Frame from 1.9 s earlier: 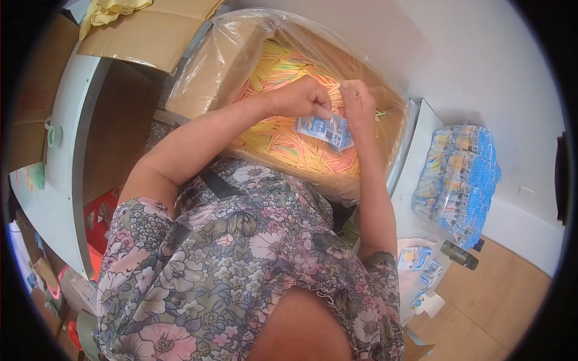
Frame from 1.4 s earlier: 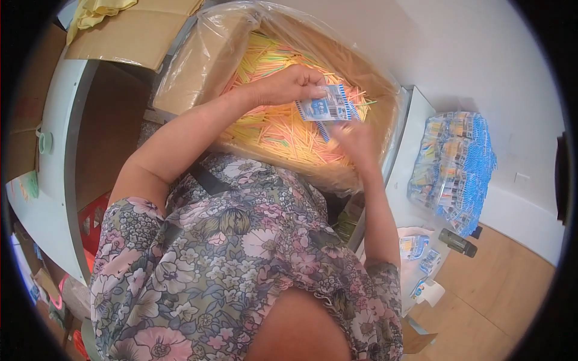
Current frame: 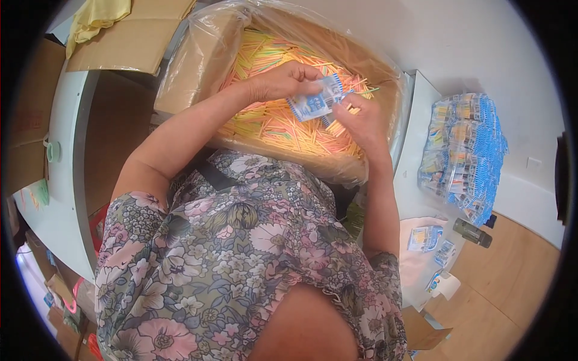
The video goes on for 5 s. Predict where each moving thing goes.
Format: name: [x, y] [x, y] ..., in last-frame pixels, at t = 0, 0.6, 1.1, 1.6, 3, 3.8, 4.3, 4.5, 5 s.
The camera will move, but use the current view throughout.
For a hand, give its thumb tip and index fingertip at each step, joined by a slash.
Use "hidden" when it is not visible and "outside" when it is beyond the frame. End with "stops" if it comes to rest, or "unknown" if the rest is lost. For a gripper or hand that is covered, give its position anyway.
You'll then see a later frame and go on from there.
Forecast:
blue and clear plastic pouch: [316, 99] [319, 96] [321, 94] [326, 98] [423, 225] stops
blue and clear plastic pouch: [337, 113] [337, 113] [337, 113] [337, 113] [332, 99] [338, 81] [317, 80] [319, 89] [317, 94]
bunch of thin colorful sticks: [344, 119] [345, 121] [365, 114] [349, 91] hidden hidden hidden hidden hidden
left hand: [324, 88]/[326, 93] [324, 91]/[326, 97] [318, 94]/[316, 96] [320, 103]/[322, 102] [328, 100]/[322, 78] [337, 72]/[334, 77] [316, 73]/[315, 71] [319, 80]/[317, 82] [321, 85]/[321, 87]
right hand: [335, 107]/[341, 114] [339, 106]/[342, 114] [357, 91]/[360, 99] [342, 76]/[346, 86] [427, 227]/[437, 231] [349, 72]/[349, 77] [328, 73]/[332, 77] [332, 91]/[337, 95] [333, 96]/[336, 102]

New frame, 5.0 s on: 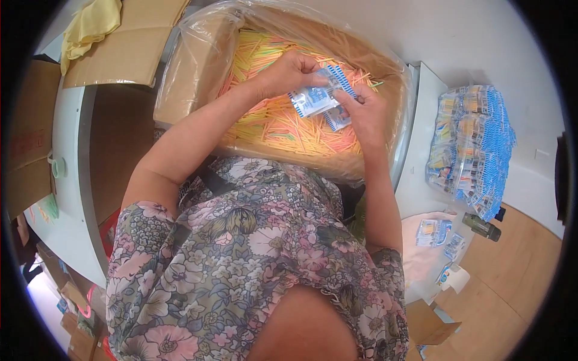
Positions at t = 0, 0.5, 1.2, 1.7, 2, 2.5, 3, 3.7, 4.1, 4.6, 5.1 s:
blue and clear plastic pouch: [321, 92] [302, 36] [250, 22] [265, 23] [259, 24] [308, 107] [305, 110] [314, 81] [315, 88] [314, 102] [313, 125]
bunch of thin colorful sticks: hidden hidden hidden hidden [287, 61] [325, 73] [325, 74] [314, 47] [309, 54] [328, 67] [323, 83]
left hand: [325, 81]/[326, 82] [294, 24]/[298, 30] [245, 13]/[260, 11] [260, 16]/[266, 18] [254, 14]/[265, 17] [313, 97]/[314, 100] [315, 96]/[313, 93] [313, 65]/[324, 71] [316, 74]/[326, 78] [317, 89]/[319, 91] [314, 119]/[313, 119]
right hand: [339, 92]/[342, 98] [363, 103]/[376, 109] [276, 74]/[277, 70] [272, 81]/[274, 80] [287, 69]/[288, 68] [314, 80]/[312, 80] [312, 72]/[318, 76] [302, 80]/[315, 42] [301, 83]/[310, 44] [334, 72]/[341, 49] [317, 69]/[322, 79]

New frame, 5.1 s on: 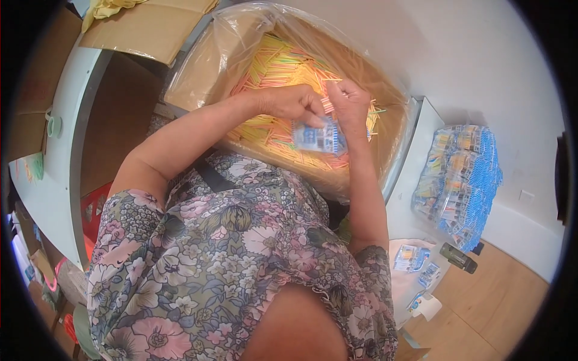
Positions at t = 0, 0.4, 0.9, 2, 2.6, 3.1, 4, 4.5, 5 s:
blue and clear plastic pouch: [317, 135] [308, 138] [316, 117] [322, 109] [326, 111] [331, 95] [326, 61] [333, 77] [331, 79]
bunch of thin colorful sticks: [332, 97] [338, 98] [347, 140] [338, 143] [347, 108] hidden hidden hidden hidden
small pinch of thin orange sticks: hidden hidden hidden hidden hidden hidden hidden [383, 78] [358, 64]
left hand: [318, 130]/[317, 130] [315, 131]/[313, 135] [325, 108]/[324, 114] [317, 105]/[316, 105] [316, 112]/[321, 108] [325, 92]/[327, 97] [322, 56]/[325, 66] [324, 72]/[328, 77] [326, 75]/[328, 83]
right hand: [329, 84]/[332, 94] [327, 86]/[332, 96] [334, 126]/[342, 134] [332, 121]/[334, 130] [353, 82]/[356, 101] [382, 84]/[369, 89] [325, 103]/[327, 103] [387, 75]/[386, 76] [353, 67]/[358, 64]

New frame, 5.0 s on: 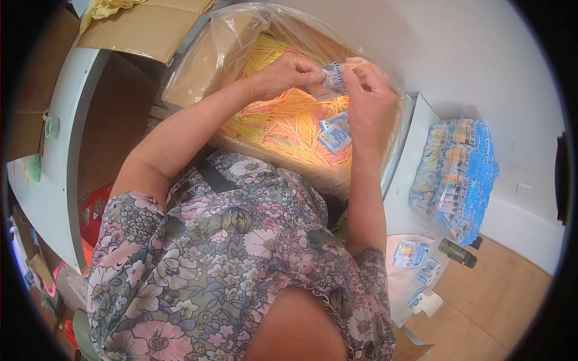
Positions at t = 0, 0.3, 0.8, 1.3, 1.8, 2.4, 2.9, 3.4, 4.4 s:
blue and clear plastic pouch: [329, 80] [330, 83] [323, 81] [345, 114] [406, 241] [408, 235] [412, 243] stops
blue and clear plastic pouch: [336, 133] [336, 133] [336, 133] [336, 133] [336, 133] [334, 110] [353, 103] [321, 58] [294, 42]
small pinch of thin orange sticks: [354, 66] [374, 68] hidden hidden hidden hidden hidden hidden hidden
left hand: [323, 78]/[325, 86] [324, 77]/[326, 86] [322, 72]/[323, 86] [313, 115]/[319, 107] [293, 97]/[291, 96] [329, 108]/[326, 87] [362, 89]/[361, 86] [314, 49]/[314, 58] [287, 38]/[290, 46]
right hand: [349, 69]/[354, 66] [369, 67]/[383, 60] [337, 71]/[352, 57] [342, 114]/[351, 102] [404, 241]/[416, 244] [413, 231]/[422, 231] [359, 104]/[360, 102] [333, 55]/[333, 53] [286, 82]/[280, 70]

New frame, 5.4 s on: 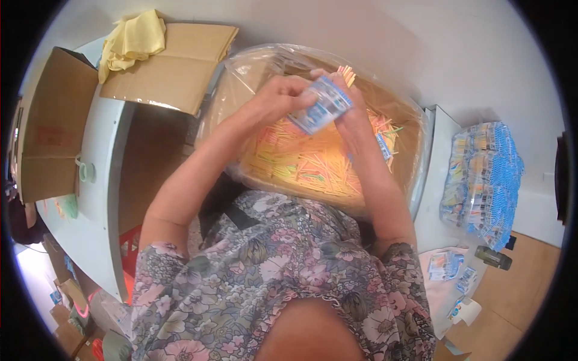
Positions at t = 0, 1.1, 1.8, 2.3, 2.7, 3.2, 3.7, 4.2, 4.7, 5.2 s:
blue and clear plastic pouch: [320, 105] [344, 120] [337, 127] [337, 117] [334, 109] [339, 129] [341, 127] [345, 131] [443, 252] [438, 255]
blue and clear plastic pouch: [383, 147] [383, 147] [383, 147] [383, 147] [383, 147] [383, 147] [383, 147] [383, 147] [383, 147] [365, 135]
bunch of thin colorful sticks: [345, 79] [343, 86] [346, 92] [374, 104] [363, 168] [370, 132] [359, 112] hidden hidden hidden
left hand: [317, 97]/[318, 101] [340, 113]/[340, 111] [335, 113]/[332, 111] [337, 113]/[337, 112] [338, 98]/[339, 106] [334, 129]/[340, 123] [336, 121]/[340, 120] [338, 117]/[337, 122] [332, 129]/[335, 122] [348, 127]/[345, 101]
right hand: [337, 73]/[321, 71] [350, 99]/[353, 99] [362, 90]/[348, 96] [371, 92]/[371, 97] [354, 162]/[358, 166] [367, 109]/[376, 121] [352, 105]/[358, 108] [358, 122]/[367, 104] [436, 245]/[445, 239] [448, 265]/[455, 265]

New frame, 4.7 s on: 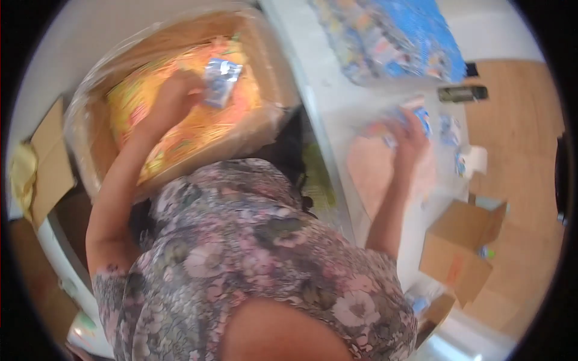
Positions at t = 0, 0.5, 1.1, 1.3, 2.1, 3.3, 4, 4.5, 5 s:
blue and clear plastic pouch: [219, 82] [223, 76] [227, 70] [218, 76] [116, 60] [100, 61] [175, 105] [181, 105] [188, 117]
bunch of thin colorful sticks: hidden hidden hidden hidden hidden [195, 71] [191, 32] [198, 61] [190, 64]
left hand: [202, 96]/[200, 88] [222, 83]/[203, 65] [227, 63]/[224, 62] [226, 62]/[229, 63] [125, 61]/[133, 64] [121, 62]/[127, 61] [193, 97]/[192, 104] [193, 98]/[189, 105] [202, 115]/[200, 121]
right hand: [394, 123]/[399, 111] [424, 135]/[433, 131] [302, 72]/[306, 53] [247, 60]/[252, 49] [204, 103]/[200, 90] [181, 59]/[181, 63] [179, 24]/[187, 37] [188, 53]/[191, 67] [177, 47]/[178, 57]

